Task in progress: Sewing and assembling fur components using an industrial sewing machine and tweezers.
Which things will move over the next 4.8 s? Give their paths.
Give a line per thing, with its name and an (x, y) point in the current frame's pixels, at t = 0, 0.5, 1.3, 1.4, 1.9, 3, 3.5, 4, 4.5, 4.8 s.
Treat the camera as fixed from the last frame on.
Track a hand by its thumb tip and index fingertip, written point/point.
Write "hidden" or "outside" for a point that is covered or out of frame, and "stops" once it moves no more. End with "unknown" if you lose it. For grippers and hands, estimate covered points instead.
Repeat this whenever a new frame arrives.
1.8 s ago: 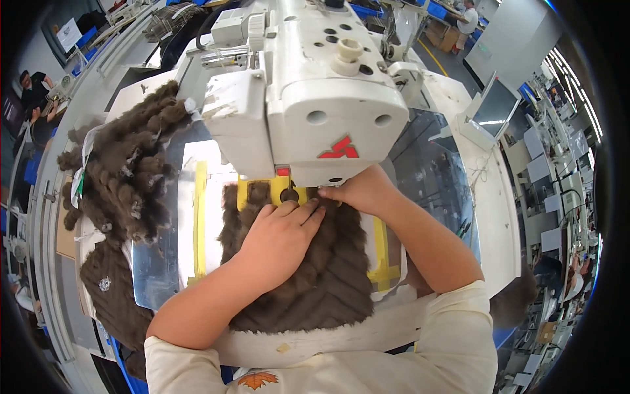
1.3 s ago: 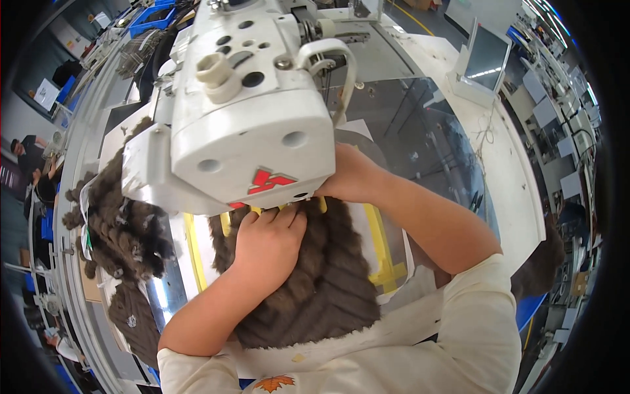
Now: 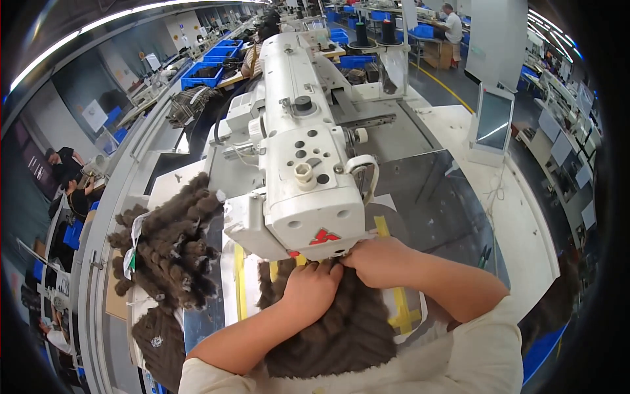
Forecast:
left hand: (328, 280)/(330, 274) (328, 276)/(329, 271) (331, 276)/(333, 270) (332, 277)/(336, 269) (327, 293)/(343, 271) (318, 283)/(333, 262) (320, 281)/(327, 269) (313, 283)/(325, 265) (312, 289)/(325, 271) (316, 295)/(327, 282)
right hand: (361, 268)/(355, 267) (359, 266)/(357, 265) (365, 262)/(360, 263) (366, 261)/(355, 262) (368, 253)/(350, 255) (358, 234)/(342, 235) (366, 260)/(345, 260) (364, 267)/(351, 269) (364, 274)/(351, 276) (366, 279)/(357, 283)

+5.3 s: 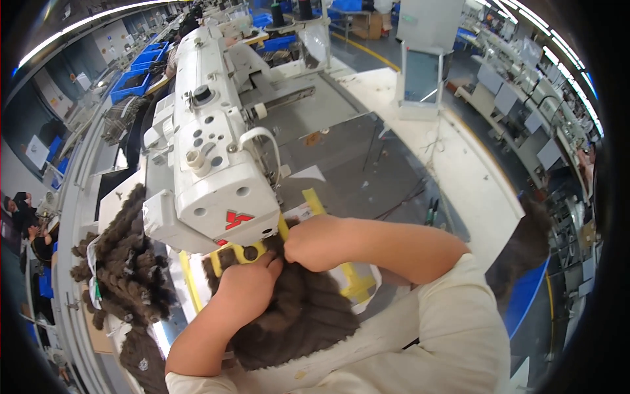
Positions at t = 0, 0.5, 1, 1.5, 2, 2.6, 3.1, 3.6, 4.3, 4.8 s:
brown fur panel with fur trim: (287, 305) (294, 300) (330, 279) (364, 286) (521, 266) (489, 274) hidden hidden hidden hidden
brown ribbed fur panel with silver emblem: (144, 362) (144, 362) (144, 362) (144, 362) (144, 362) (144, 362) (144, 362) (148, 385) (162, 365) (161, 366)
left hand: (268, 281)/(275, 265) (275, 279)/(279, 257) (310, 301)/(303, 292) (322, 328)/(319, 296) (310, 296)/(305, 277) (304, 283)/(299, 269) (337, 289)/(327, 275) (159, 345)/(149, 343) (144, 363)/(136, 372) (132, 355)/(129, 354)
right hand: (310, 257)/(305, 260) (322, 266)/(313, 246) (357, 248)/(362, 224) (402, 258)/(397, 245) (545, 240)/(543, 231) (490, 272)/(495, 265) (496, 236)/(503, 221) (416, 216)/(415, 194) (424, 208)/(427, 191) (426, 209)/(429, 191)

